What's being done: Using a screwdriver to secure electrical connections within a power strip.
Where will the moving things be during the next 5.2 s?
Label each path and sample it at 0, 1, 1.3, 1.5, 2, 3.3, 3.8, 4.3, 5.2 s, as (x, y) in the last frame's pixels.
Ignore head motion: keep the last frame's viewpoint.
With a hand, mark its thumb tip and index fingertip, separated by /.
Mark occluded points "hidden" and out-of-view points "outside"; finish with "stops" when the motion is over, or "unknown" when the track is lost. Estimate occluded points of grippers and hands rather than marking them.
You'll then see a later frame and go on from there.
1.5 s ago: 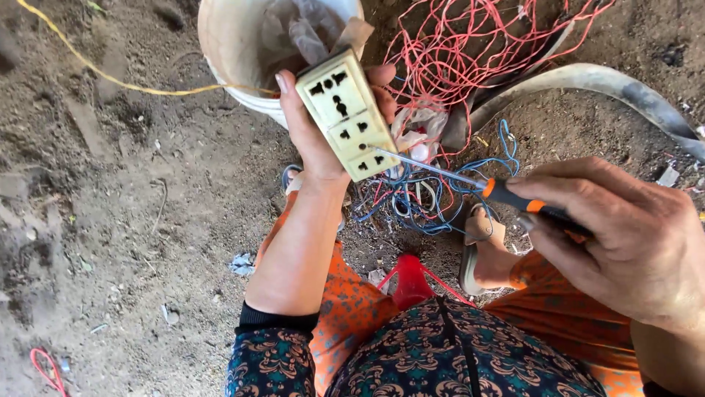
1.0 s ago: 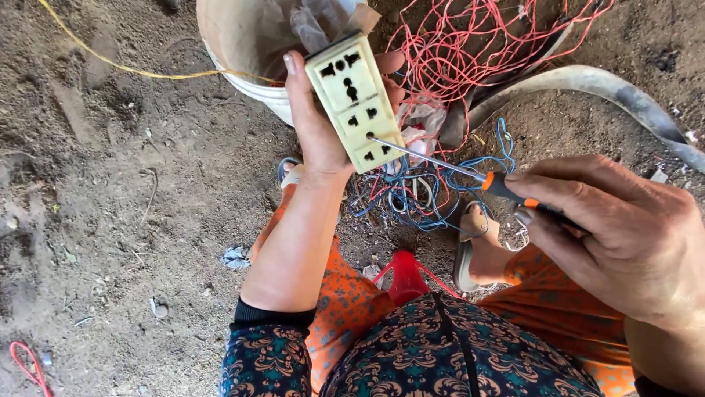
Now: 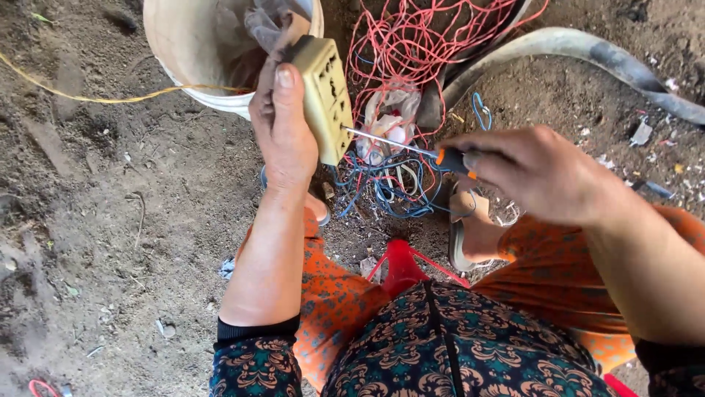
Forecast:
cream power strip: (323, 99) (332, 126) (330, 128) (322, 126) (360, 119) (284, 103) (274, 128) (291, 121) (306, 115)
orange and black screwdriver: (449, 159) (429, 191) (452, 173) (444, 177) (432, 102) (479, 123) (424, 222) (413, 230) (471, 129)
left hand: (287, 75)/(292, 32) (298, 76)/(350, 84) (283, 76)/(356, 86) (272, 71)/(350, 81) (342, 80)/(339, 94) (207, 84)/(280, 45) (196, 91)/(286, 73) (217, 87)/(296, 71) (214, 88)/(298, 62)
right hand: (467, 166)/(441, 148) (420, 206)/(418, 182) (437, 191)/(442, 166) (441, 196)/(432, 165) (431, 112)/(418, 118) (462, 160)/(452, 122) (403, 229)/(419, 202) (386, 233)/(404, 217) (463, 137)/(460, 128)

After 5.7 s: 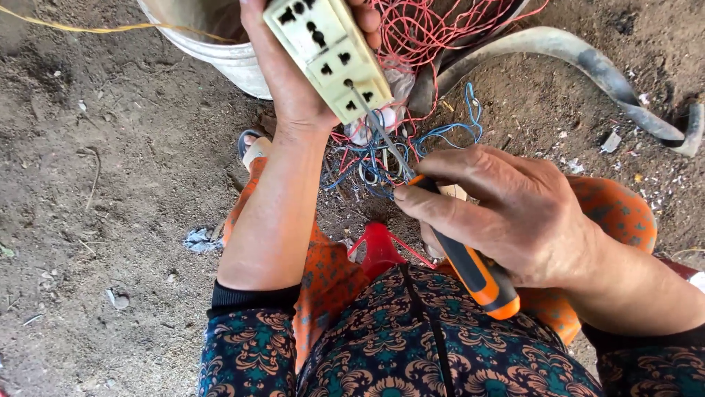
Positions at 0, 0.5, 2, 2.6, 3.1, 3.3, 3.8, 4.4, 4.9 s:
cream power strip: (327, 53) (323, 38) (326, 45) (348, 120) (362, 90) (331, 86) (321, 24) (323, 21) (342, 41)
orange and black screwdriver: (435, 204) (433, 210) (462, 139) (411, 210) (450, 126) (512, 128) (516, 141) (467, 125) (440, 159)
left hand: outside (260, 5)/(346, 14) outside/(327, 18) (361, 50)/(372, 104) (341, 17)/(389, 56) (295, 14)/(367, 31) outside/(348, 3) outside/(359, 17) outside/(368, 31)
right hand: (415, 224)/(407, 195) (407, 219)/(406, 202) (407, 125)/(414, 144) (405, 202)/(390, 206) (577, 129)/(401, 113) (558, 96)/(474, 127) (451, 131)/(505, 120) (439, 116)/(455, 101) (427, 151)/(418, 136)

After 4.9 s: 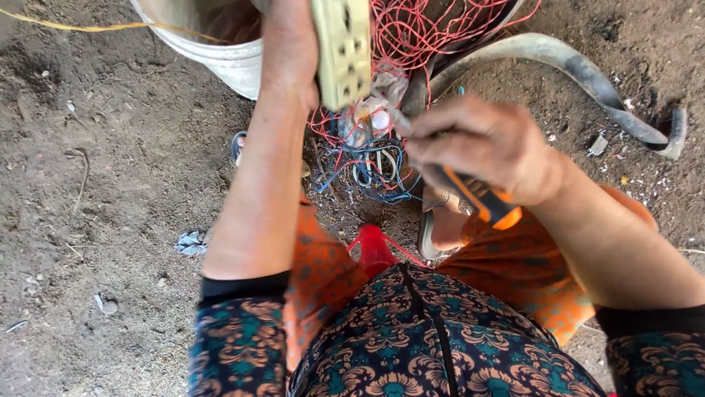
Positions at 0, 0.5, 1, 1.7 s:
cream power strip: (343, 46) (367, 105) (347, 113) (355, 135)
orange and black screwdriver: (441, 163) (427, 180) (427, 175) (421, 182)
left hand: outside/(368, 37) (358, 41)/(378, 82) (344, 54)/(363, 83) (358, 82)/(362, 107)
right hand: (427, 156)/(419, 141) (466, 207)/(403, 167) (423, 181)/(397, 137) (418, 181)/(382, 152)

